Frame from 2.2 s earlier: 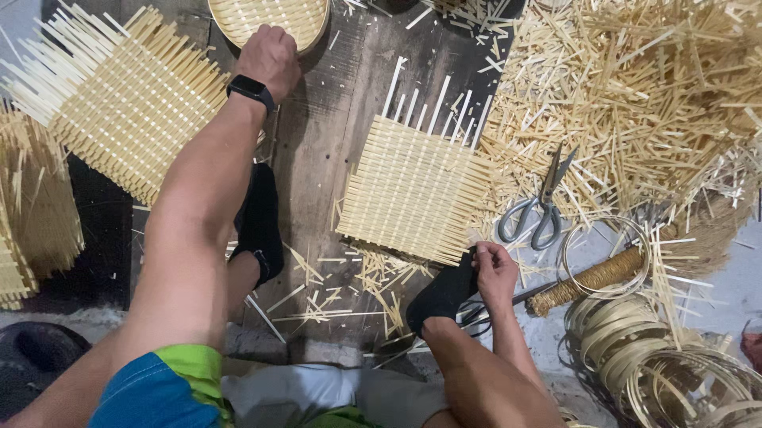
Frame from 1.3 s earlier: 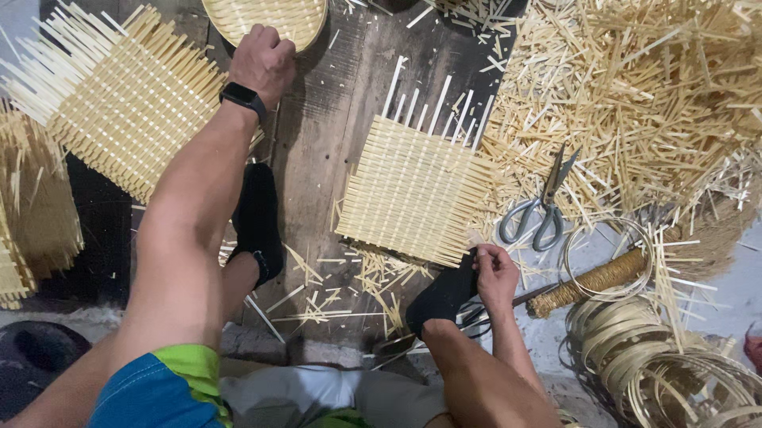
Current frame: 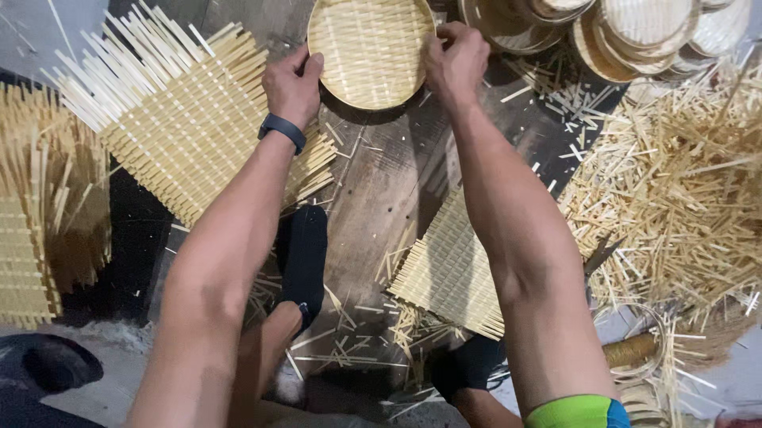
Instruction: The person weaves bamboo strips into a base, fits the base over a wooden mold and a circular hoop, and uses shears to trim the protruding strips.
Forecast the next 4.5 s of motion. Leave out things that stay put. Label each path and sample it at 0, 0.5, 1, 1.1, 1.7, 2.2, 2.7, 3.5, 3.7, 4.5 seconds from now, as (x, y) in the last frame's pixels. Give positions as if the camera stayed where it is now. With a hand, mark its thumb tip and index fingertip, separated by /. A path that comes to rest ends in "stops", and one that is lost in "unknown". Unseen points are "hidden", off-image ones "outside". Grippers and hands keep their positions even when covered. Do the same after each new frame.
round woven bamboo tray: (370, 48) (369, 55) (384, 89) stops
woven bamboo base: (452, 267) (452, 267) (452, 267) (452, 267) (459, 241) (461, 243) (479, 248) (473, 244) (484, 254) (522, 333)
thin bamboo hoop: (644, 356) (644, 356) (644, 356) (644, 356) (644, 356) (644, 356) (644, 356) (639, 336) (652, 348) outside
left hand: (319, 54)/(313, 41) (313, 46)/(312, 43) (379, 105)/(362, 73) (415, 164)/(389, 134) (411, 228)/(403, 214) (406, 222)/(401, 218) (439, 264)/(478, 258) (429, 283)/(468, 256) (440, 295)/(479, 255) (614, 414)/(627, 400)
right hand: (433, 32)/(437, 26) (428, 49)/(432, 51) (540, 212)/(548, 203) (555, 297)/(569, 275) (488, 268)/(488, 264) (492, 268)/(495, 262) (497, 265)/(499, 266) (582, 335)/(582, 334) (606, 347)/(611, 345) outside

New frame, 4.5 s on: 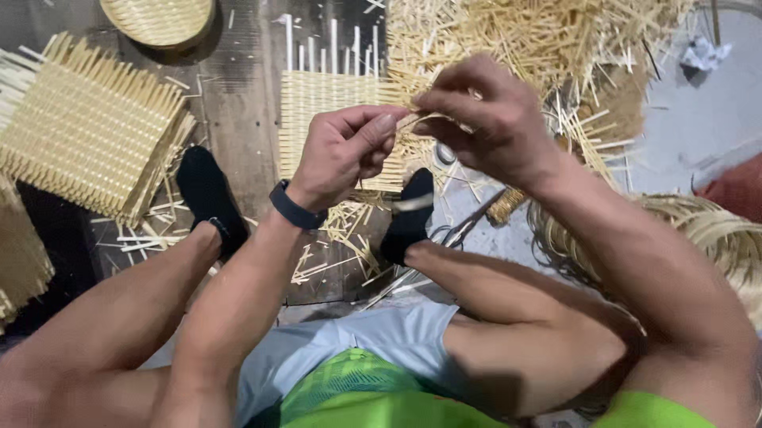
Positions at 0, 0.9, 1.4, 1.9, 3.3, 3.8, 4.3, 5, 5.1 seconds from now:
woven bamboo base: (337, 113) (337, 113) (337, 113) (337, 113) (337, 113) (337, 113) (333, 88) (341, 85) (340, 78)
thin bamboo hoop: (426, 160) (282, 117) (300, 111) (330, 127) (338, 134) (334, 131) (325, 107) (333, 102) (334, 99)
left hand: (388, 119)/(405, 108) (222, 61)/(257, 67) (241, 61)/(254, 83) (287, 115)/(282, 111) (298, 137)/(292, 132) (293, 135)/(287, 134) (335, 81)/(336, 70) (333, 85)/(332, 87) (329, 81)/(332, 82)
right hand: (421, 124)/(426, 99) (329, 181)/(337, 167) (388, 68)/(384, 111) (382, 117)/(386, 106) (384, 124)/(390, 121) (382, 127)/(386, 125) (305, 185)/(309, 135) (311, 175)/(305, 143) (318, 174)/(311, 139)

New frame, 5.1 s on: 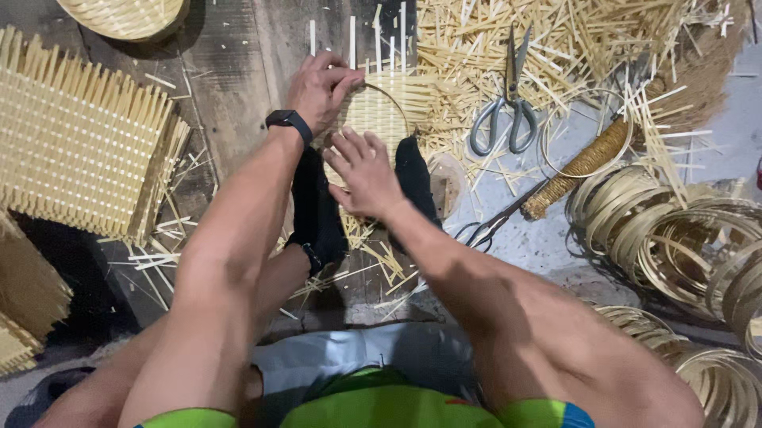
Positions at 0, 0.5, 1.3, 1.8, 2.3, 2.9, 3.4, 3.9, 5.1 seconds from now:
woven bamboo base: (373, 115) (351, 148) hidden hidden hidden hidden hidden hidden hidden
thin bamboo hoop: (363, 133) (351, 148) (365, 155) (361, 155) (364, 147) (365, 140) (370, 138) (363, 137) (363, 140)
round wooden mold: hidden hidden (366, 152) (362, 152) (366, 145) (367, 139) (373, 138) (365, 137) (366, 140)
gray-handled shears: (511, 97) (511, 97) (511, 97) (494, 128) (470, 162) (447, 139) (446, 123) (442, 122) (439, 131)
left hand: (355, 78)/(360, 76) (351, 82)/(348, 82) (359, 202)/(374, 196) (394, 181)/(378, 128) (368, 180)/(403, 139) (382, 169)/(366, 109) (374, 176)/(385, 113) (389, 156)/(348, 101) (392, 175)/(385, 116)
right hand: (340, 185)/(333, 147) (372, 88)/(380, 115) (495, 148)/(510, 134) (474, 159)/(488, 152) (463, 180)/(482, 160) (458, 151)/(470, 143) (453, 136)/(474, 125) (446, 141)/(472, 126) (446, 142)/(459, 121)

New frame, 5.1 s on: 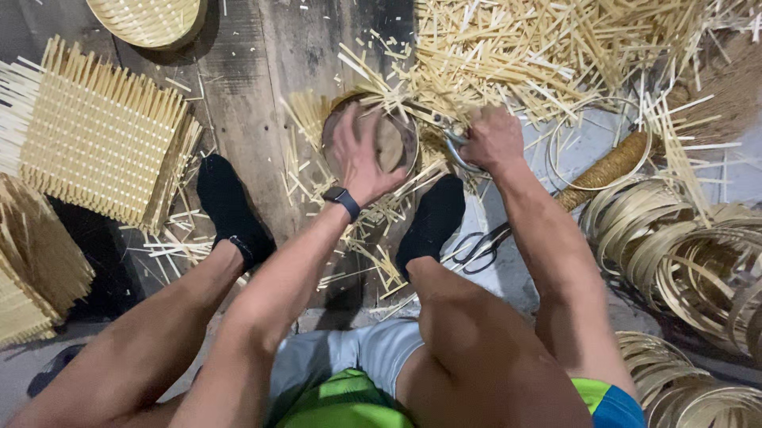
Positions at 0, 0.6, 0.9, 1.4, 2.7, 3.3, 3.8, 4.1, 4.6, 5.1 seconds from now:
gray-handled shears: (451, 133) (454, 126) (445, 121) (449, 121) (464, 111) (475, 105) (449, 122) (494, 100) (493, 108) (493, 108)
left hand: (400, 177)/(390, 119) (386, 185)/(400, 127) (396, 188)/(405, 126) (386, 189)/(407, 137) (374, 191)/(406, 146) (394, 192)/(400, 134) (405, 176)/(389, 124) (368, 90)/(357, 83) (395, 102)/(384, 99) (338, 90)/(336, 90)
right hand: (460, 144)/(475, 123) (462, 139)/(482, 125) (455, 141)/(480, 133) (463, 141)/(475, 135) (474, 122)/(489, 110) (480, 127)/(501, 106) (466, 137)/(482, 131) (490, 136)/(519, 112) (417, 132)/(422, 134) (438, 116)/(432, 123)

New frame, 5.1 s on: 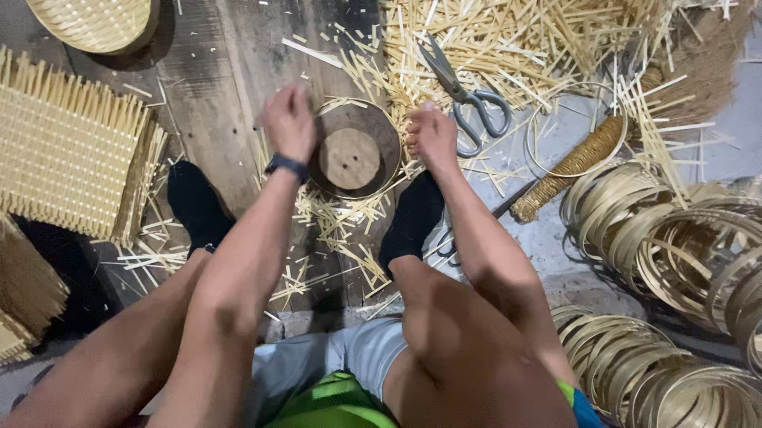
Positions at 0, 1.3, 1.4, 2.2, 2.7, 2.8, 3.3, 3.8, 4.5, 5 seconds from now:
woven bamboo base: hidden hidden hidden hidden (330, 142) (314, 134) (269, 129) (324, 132) (165, 31) outside
thin bamboo hoop: (352, 147) (359, 149) (355, 136) (346, 136) (349, 131) (328, 124) (289, 119) (339, 126) (209, 25) (112, 6)
round wooden mold: (351, 151) (351, 151) (351, 151) (348, 139) (366, 149) (372, 160) (375, 154) (305, 141) stops
left hand: (307, 89)/(305, 89) (332, 183)/(333, 183) (345, 192)/(339, 189) (351, 184)/(338, 191) (314, 136)/(312, 109) (280, 115)/(284, 98) (216, 80)/(236, 100) (303, 70)/(305, 69) (213, 94)/(223, 78) (139, 43)/(149, 29)
right hand: (411, 113)/(406, 120) (405, 154)/(408, 154) (404, 155)/(408, 153) (363, 162)/(393, 103) (382, 152)/(390, 116) (407, 164)/(400, 120) (420, 156)/(420, 145) (414, 159)/(410, 149) (407, 178)/(408, 175) (402, 180)/(403, 180)

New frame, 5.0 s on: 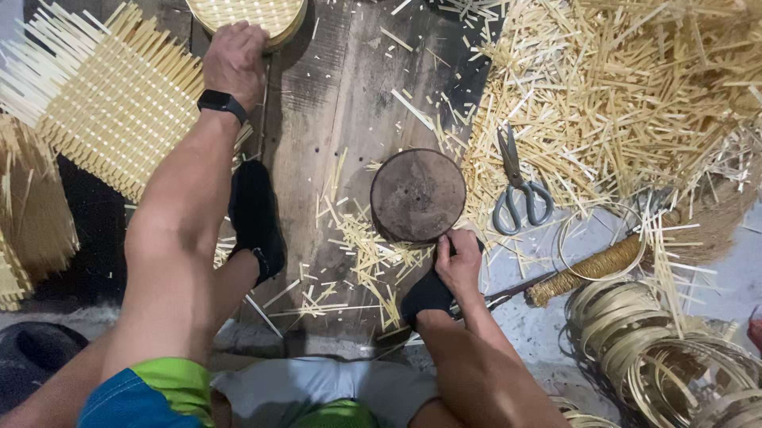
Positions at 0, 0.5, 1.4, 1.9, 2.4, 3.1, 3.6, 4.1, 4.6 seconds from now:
woven bamboo base: (246, 12) (241, 8) (257, 64) (257, 64) (257, 64) hidden hidden hidden hidden
thin bamboo hoop: (246, 12) (243, 9) (254, 26) hidden hidden hidden hidden hidden hidden
woven bamboo base: (121, 109) (121, 109) (130, 96) (396, 194) (397, 182) (403, 180) (401, 181) (421, 203) (421, 203)
thin bamboo hoop: (601, 243) (601, 243) (601, 243) (601, 243) (601, 243) (601, 243) (616, 241) (600, 284) outside
left hand: (247, 45)/(262, 38) (256, 55)/(264, 44) (70, 80)/(79, 84) (393, 257)/(410, 241) (345, 175)/(339, 169) (379, 213)/(413, 195) (377, 225)/(409, 198) (490, 225)/(492, 186) (487, 281)/(477, 306)
right hand: (444, 237)/(445, 238) (443, 236)/(445, 237) (434, 222)/(427, 215) (448, 203)/(443, 200) (444, 201)/(447, 197) (441, 200)/(445, 191) (558, 242)/(577, 241) (686, 279)/(643, 285) (493, 308)/(513, 303)

